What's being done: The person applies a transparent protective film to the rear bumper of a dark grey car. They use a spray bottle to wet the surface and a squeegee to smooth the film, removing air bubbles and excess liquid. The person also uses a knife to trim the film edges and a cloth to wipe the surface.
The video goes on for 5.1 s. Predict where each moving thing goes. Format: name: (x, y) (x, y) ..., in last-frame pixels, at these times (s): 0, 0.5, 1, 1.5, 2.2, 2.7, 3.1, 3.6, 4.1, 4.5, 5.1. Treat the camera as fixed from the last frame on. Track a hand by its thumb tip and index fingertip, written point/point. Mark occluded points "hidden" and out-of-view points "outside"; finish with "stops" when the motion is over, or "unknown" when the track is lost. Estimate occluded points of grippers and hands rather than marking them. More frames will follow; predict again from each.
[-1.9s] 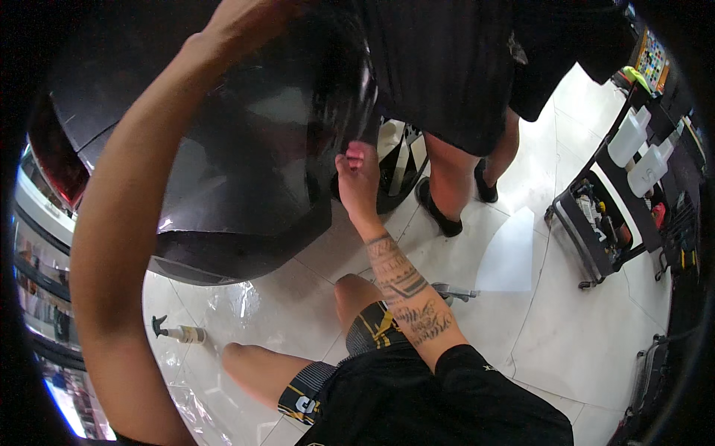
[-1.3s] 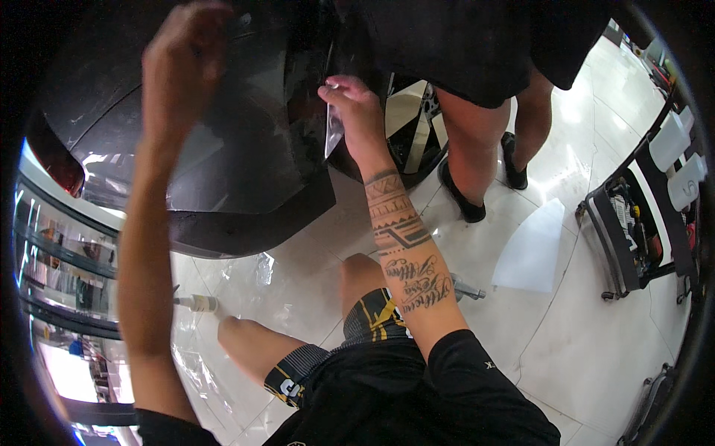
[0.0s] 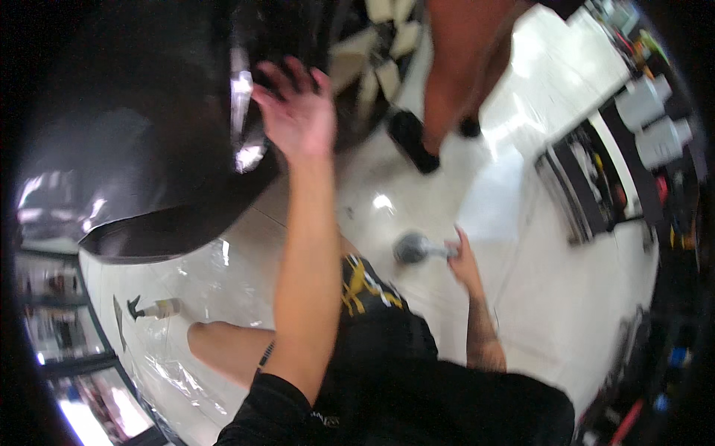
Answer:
transparent protective film sheet: (246, 106) (244, 59) (251, 29) (238, 46) (268, 54) (251, 89) (269, 76) stops
grey spray bottle with yellow label: (417, 248) (412, 234) (351, 142) (328, 85) (347, 124) (341, 168) (359, 208) (396, 244) (406, 247) stops
left hand: (250, 99)/(255, 86) (242, 99)/(252, 86) (262, 94)/(257, 85) (247, 108)/(242, 91) (263, 126)/(267, 108) (272, 154)/(275, 148) (280, 416)/(286, 418) (318, 373)/(318, 365) (300, 371)/(298, 364) (297, 386)/(293, 380) (214, 377)/(199, 358)
right hand: (450, 256)/(458, 227) (407, 214)/(436, 197) (337, 110)/(325, 87) (313, 41)/(306, 51) (320, 84)/(312, 76) (316, 136)/(300, 128) (355, 173)/(349, 152) (406, 233)/(423, 220) (435, 271)/(447, 259) (433, 257)/(443, 247) (245, 333)/(229, 307)

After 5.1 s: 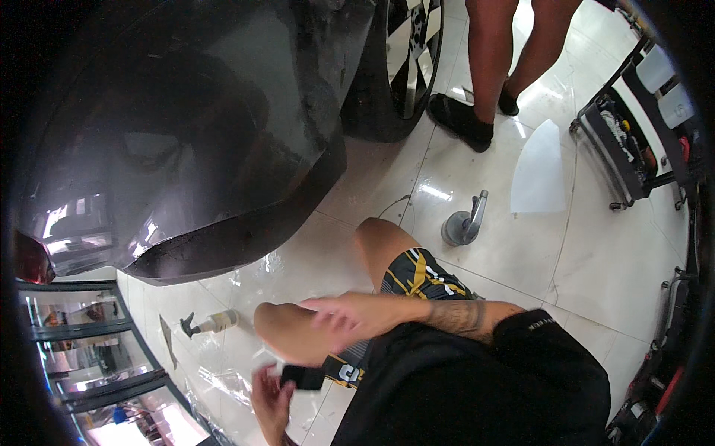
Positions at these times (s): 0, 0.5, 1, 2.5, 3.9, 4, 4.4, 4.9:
transparent protective film sheet: (307, 78) (297, 40) (314, 116) (328, 92) (297, 95) (291, 94) (292, 84) (297, 48)
black squeegee: (303, 377) (367, 211) (338, 184) (340, 151) (290, 159) (293, 154) (313, 149) (299, 91)
left hand: (293, 385)/(275, 368) (353, 90)/(359, 79) (335, 111)/(340, 103) (355, 71)/(371, 51) (300, 76)/(304, 73) (299, 79)/(302, 75) (282, 68)/(317, 48) outside
right hand: (326, 338)/(305, 314) (368, 217)/(359, 201) (331, 194)/(335, 165) (334, 155)/(343, 144) (294, 179)/(308, 147) (297, 169)/(309, 138) (307, 156)/(319, 136) (297, 101)/(312, 86)

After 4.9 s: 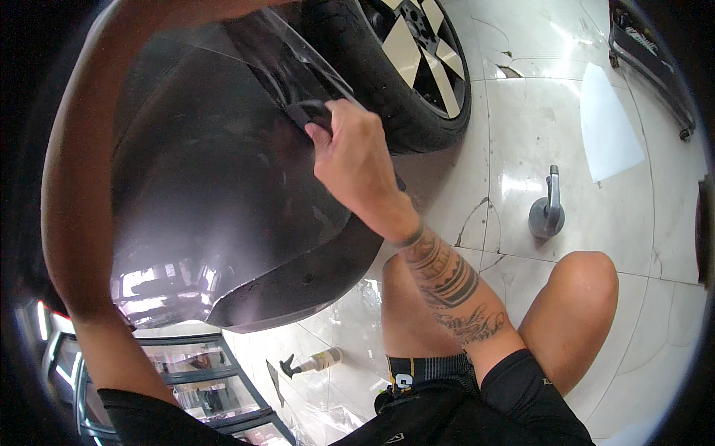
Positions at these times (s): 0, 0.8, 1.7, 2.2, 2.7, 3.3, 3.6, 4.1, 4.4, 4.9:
transparent protective film sheet: (274, 78) (265, 48) (237, 25) (260, 67) (256, 66) (244, 53) (230, 55) (225, 41) (226, 30) (234, 55)
black squeegee: (313, 116) (277, 111) (261, 38) (581, 115) (633, 214) stops
slim utility knife: hidden hidden hidden hidden hidden hidden (379, 209) (356, 298) (309, 240) (334, 249)
left hand: (307, 3)/outside (223, 6)/outside (210, 22)/(226, 8) (195, 52)/(222, 31) (195, 40)/(219, 22) (187, 48)/(211, 38) (178, 48)/(205, 41) (171, 44)/(203, 27) (168, 31)/(203, 3) (180, 27)/outside
right hand: (311, 126)/(320, 107) (298, 115)/(298, 92) (252, 42)/(266, 44) (567, 118)/(560, 70) unknown

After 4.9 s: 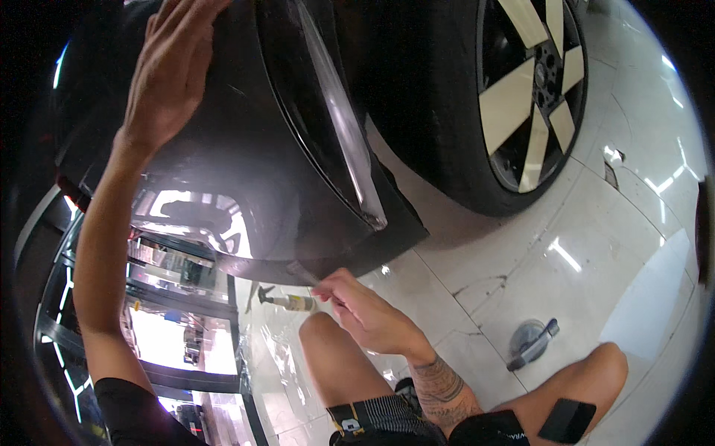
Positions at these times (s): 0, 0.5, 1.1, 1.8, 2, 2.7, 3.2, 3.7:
transparent protective film sheet: (268, 72) (263, 64) (253, 52) (253, 51) (249, 52) (255, 53) (261, 64) (256, 77)
slim utility knife: (311, 279) (264, 174) (279, 74) (280, 75) (277, 79) (285, 96) (295, 123) (307, 151)
left hand: (207, 24)/outside (199, 27)/outside (195, 28)/outside (198, 26)/outside (197, 27)/outside (199, 28)/outside (189, 28)/outside (187, 27)/outside
right hand: (330, 304)/(320, 285) (284, 208)/(285, 203) (294, 125)/(300, 132) (297, 120)/(303, 124) (296, 124)/(301, 124) (302, 144)/(309, 148) (314, 168)/(321, 169) (331, 192)/(333, 189)

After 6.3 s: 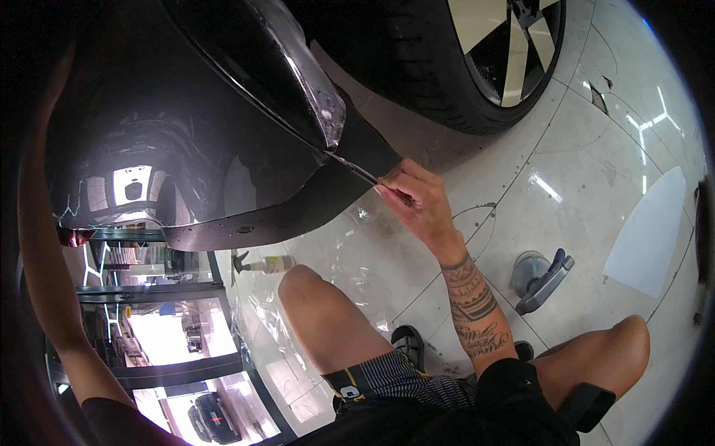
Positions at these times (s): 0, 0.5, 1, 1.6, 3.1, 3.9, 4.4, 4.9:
grey spray bottle with yellow label: (537, 278) (537, 278) (537, 278) (537, 278) (537, 278) (537, 278) (537, 278) (551, 268)
slim utility knife: (360, 173) (364, 179) (445, 117) outside hidden (39, 208) hidden hidden
transparent film offcut strip: (307, 78) (307, 78) (307, 78) outside hidden hidden hidden hidden
right hand: (378, 189)/(385, 187) (386, 200)/(394, 204) (434, 143)/(419, 152) outside/(512, 1) unknown

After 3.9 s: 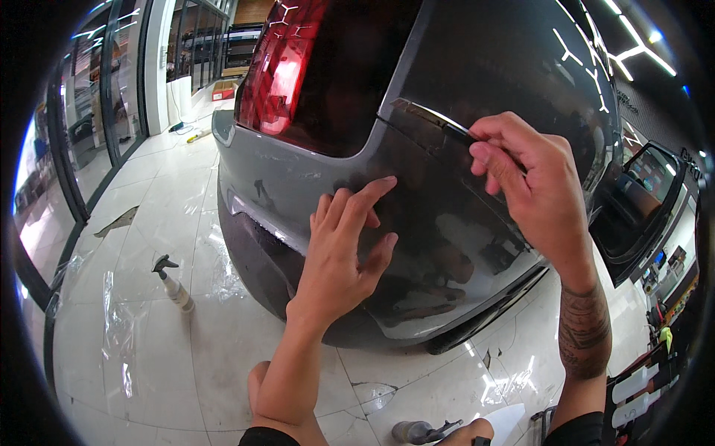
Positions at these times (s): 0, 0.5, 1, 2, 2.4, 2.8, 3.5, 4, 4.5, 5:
transparent protective film sheet: (480, 223) (480, 223) (480, 223) (475, 194) (460, 200) (462, 207) (478, 222) (473, 238) (478, 243) (447, 251)
grey spray bottle with yellow label: (416, 432) (416, 432) (428, 432) (398, 411) (384, 409) (419, 405) (572, 322) (564, 322) (559, 321) (554, 328)
left hand: (382, 238)/(389, 185) (417, 271)/(431, 247) (438, 439)/(440, 421) (560, 221)/(569, 214) (557, 218)/(557, 217) (544, 224)/(549, 222) (548, 239)/(554, 230) (541, 243)/(541, 237) (532, 253)/(535, 249) (530, 250)/(537, 242)
right hand: (478, 146)/(475, 140) (596, 285)/(582, 288) outside (398, 408)/(412, 389) (388, 411)/(403, 395) (429, 403)/(449, 386) (581, 279)/(573, 261) (570, 277)/(561, 264) (558, 277)/(556, 273) (561, 284)/(551, 268)

